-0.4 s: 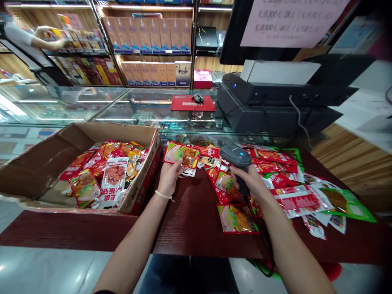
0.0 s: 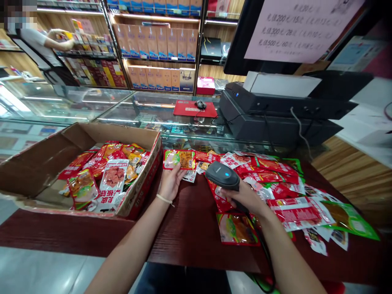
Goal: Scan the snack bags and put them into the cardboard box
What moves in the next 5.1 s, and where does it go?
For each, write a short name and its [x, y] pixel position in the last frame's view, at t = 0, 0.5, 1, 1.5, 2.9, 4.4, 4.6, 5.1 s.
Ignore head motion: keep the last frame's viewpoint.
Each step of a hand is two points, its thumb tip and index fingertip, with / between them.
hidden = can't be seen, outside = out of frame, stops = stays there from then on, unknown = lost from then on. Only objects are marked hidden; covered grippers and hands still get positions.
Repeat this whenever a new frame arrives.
dark gray barcode scanner: [224, 178] [221, 180] [238, 170] [237, 172] [262, 163] [230, 174] [234, 172] [236, 172]
red and green snack bag: [179, 160] [180, 160] [192, 157] hidden [95, 187] stops
long red snack packet: [206, 157] [206, 157] [206, 157] [206, 157] [208, 147] [183, 156] [183, 155] [160, 138]
left hand: [182, 164]/[179, 160] [182, 164]/[179, 159] [189, 165]/[185, 156] [108, 165]/[112, 155] [209, 155]/[209, 149] [191, 164]/[184, 160] [192, 163]/[186, 159] [136, 153]/[142, 138]
right hand: [220, 190]/[220, 181] [218, 191]/[217, 184] [231, 178]/[235, 186] [228, 180]/[233, 184] [253, 168]/[253, 176] [224, 184]/[230, 186] [227, 180]/[233, 182] [229, 180]/[234, 187]

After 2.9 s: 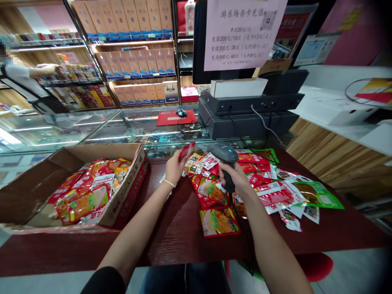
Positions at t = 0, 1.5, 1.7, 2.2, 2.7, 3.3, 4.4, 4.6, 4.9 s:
dark gray barcode scanner: [225, 158] [201, 171] [204, 169] [205, 168] [202, 170] [213, 164] [201, 172] stops
long red snack packet: [186, 151] [166, 162] [166, 162] [136, 150] [95, 168] stops
small yellow and white snack packet: [170, 172] [170, 172] [170, 172] [170, 172] [170, 172] [175, 170] [175, 166] stops
left hand: [186, 157]/[186, 153] [171, 168]/[166, 166] [171, 167]/[167, 165] [106, 166]/[110, 152] [102, 176]/[108, 167] [174, 170]/[175, 166] [177, 170]/[177, 167] stops
right hand: [219, 163]/[222, 169] [196, 181]/[203, 183] [199, 177]/[205, 179] [199, 177]/[206, 182] [196, 179]/[202, 183] [207, 172]/[212, 177] [197, 183]/[202, 181] [196, 184]/[203, 186] [197, 182]/[206, 185]

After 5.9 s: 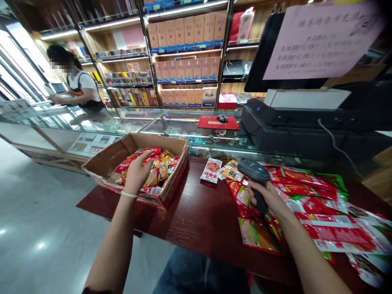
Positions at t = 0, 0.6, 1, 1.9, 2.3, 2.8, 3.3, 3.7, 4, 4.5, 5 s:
dark gray barcode scanner: [255, 175] [263, 173] [272, 171] [265, 172] [251, 175] [253, 176] [265, 172] [256, 174] [256, 173] [275, 170] [288, 168]
small yellow and white snack packet: [185, 160] [153, 166] stops
white and red snack packet with clear back: [211, 171] [211, 171] [220, 164] [219, 168] [223, 172] [224, 173] [226, 149] [155, 154] [142, 161] stops
left hand: [153, 159]/[154, 151] [223, 174]/[224, 168] [224, 182]/[214, 168] [218, 170]/[217, 167] [222, 177]/[222, 174] [223, 177]/[223, 173] [215, 160]/[216, 155] [155, 160]/[156, 151] [159, 157]/[162, 150] [230, 169]/[235, 165] [237, 181]/[240, 177]
right hand: [247, 182]/[251, 187] [256, 179]/[260, 187] [264, 177]/[266, 186] [258, 177]/[260, 184] [246, 183]/[251, 184] [247, 183]/[253, 189] [258, 177]/[261, 184] [248, 180]/[252, 185] [248, 180]/[252, 186] [267, 175]/[270, 183] [280, 172]/[281, 180]

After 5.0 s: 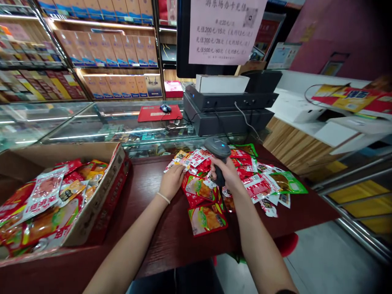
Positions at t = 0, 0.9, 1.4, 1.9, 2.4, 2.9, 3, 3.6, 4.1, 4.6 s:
dark gray barcode scanner: [217, 152] [184, 170] [189, 168] [201, 161] [208, 159] [231, 150] [233, 150] [222, 152] [201, 161] [197, 163]
small yellow and white snack packet: [176, 161] [162, 158] [162, 158] [118, 150] [65, 192] stops
red and green snack bag: [198, 186] [198, 186] [198, 186] [198, 186] [198, 186] [198, 186] [202, 190] [179, 167] [158, 173] [159, 167]
left hand: [184, 174]/[186, 169] [160, 162]/[159, 160] [161, 162]/[160, 159] [115, 157]/[111, 145] [83, 194]/[95, 175] [200, 195]/[202, 180] [202, 199]/[204, 179] [174, 173]/[174, 169] [160, 170]/[158, 168] [153, 169]/[166, 165]
right hand: [211, 158]/[214, 165] [182, 181]/[184, 167] [184, 177]/[189, 177] [195, 168]/[200, 174] [201, 166]/[206, 172] [225, 155]/[228, 164] [227, 155]/[229, 162] [215, 159]/[217, 165] [196, 169]/[201, 176] [192, 171]/[198, 174]

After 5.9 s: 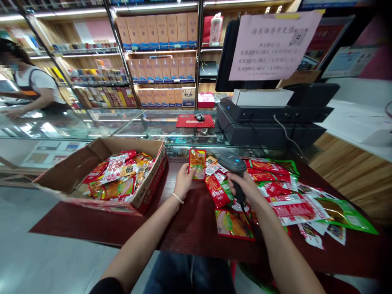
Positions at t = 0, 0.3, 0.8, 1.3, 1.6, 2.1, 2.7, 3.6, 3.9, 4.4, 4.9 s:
dark gray barcode scanner: [233, 167] [237, 164] [256, 182] [325, 223] [344, 241] [315, 222] [236, 187] [206, 174] [210, 171] [235, 161] [238, 160]
red and green snack bag: [197, 163] [175, 148] [126, 174] stops
small pink and white snack packet: [243, 187] [243, 187] [243, 187] [243, 187] [249, 199] [235, 182] [194, 176] [184, 166] [184, 166] [150, 143] hidden
left hand: [198, 169]/[195, 166] [163, 160]/[166, 152] [132, 166]/[135, 157] [213, 186]/[217, 175] [246, 206]/[253, 192] [239, 189]/[242, 179] [194, 171]/[199, 170] [181, 165]/[180, 161] [182, 163]/[181, 162] [147, 141]/[146, 136] [144, 149]/[145, 143]
right hand: [227, 174]/[232, 179] [229, 171]/[234, 177] [245, 188]/[248, 195] [306, 224]/[311, 240] [324, 241]/[327, 257] [300, 225]/[304, 241] [226, 194]/[231, 202] [201, 183]/[208, 188] [205, 179]/[211, 182] [227, 166]/[230, 169] [230, 166]/[233, 170]

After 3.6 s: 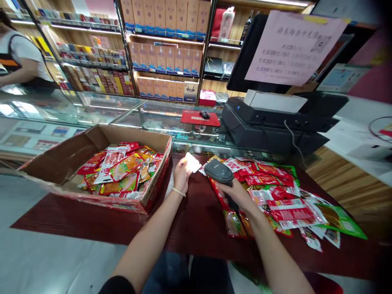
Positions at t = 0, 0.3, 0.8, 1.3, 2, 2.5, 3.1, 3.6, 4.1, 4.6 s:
dark gray barcode scanner: [219, 174] [224, 171] [250, 163] [254, 162] [267, 159] [254, 161] [228, 169] [236, 164] [238, 166] [235, 166]
small pink and white snack packet: [191, 163] [194, 163] [175, 136] hidden hidden hidden hidden hidden hidden hidden
small pink and white snack packet: hidden hidden [216, 168] [216, 168] [216, 168] [210, 163] [200, 157] [201, 152] [173, 131] hidden
left hand: [190, 162]/[188, 158] [192, 161]/[189, 159] [168, 133]/[163, 128] [158, 143]/[158, 135] [217, 169]/[215, 165] [212, 164]/[211, 164] [203, 157]/[200, 154] [201, 154]/[200, 153] [166, 142]/[169, 130] [142, 154]/[145, 147]
right hand: [215, 183]/[221, 188] [219, 179]/[224, 183] [242, 168]/[243, 171] [245, 168]/[246, 172] [260, 163]/[258, 166] [246, 164]/[248, 171] [224, 177]/[227, 177] [231, 171]/[234, 174] [230, 172]/[234, 180] [227, 173]/[231, 181]

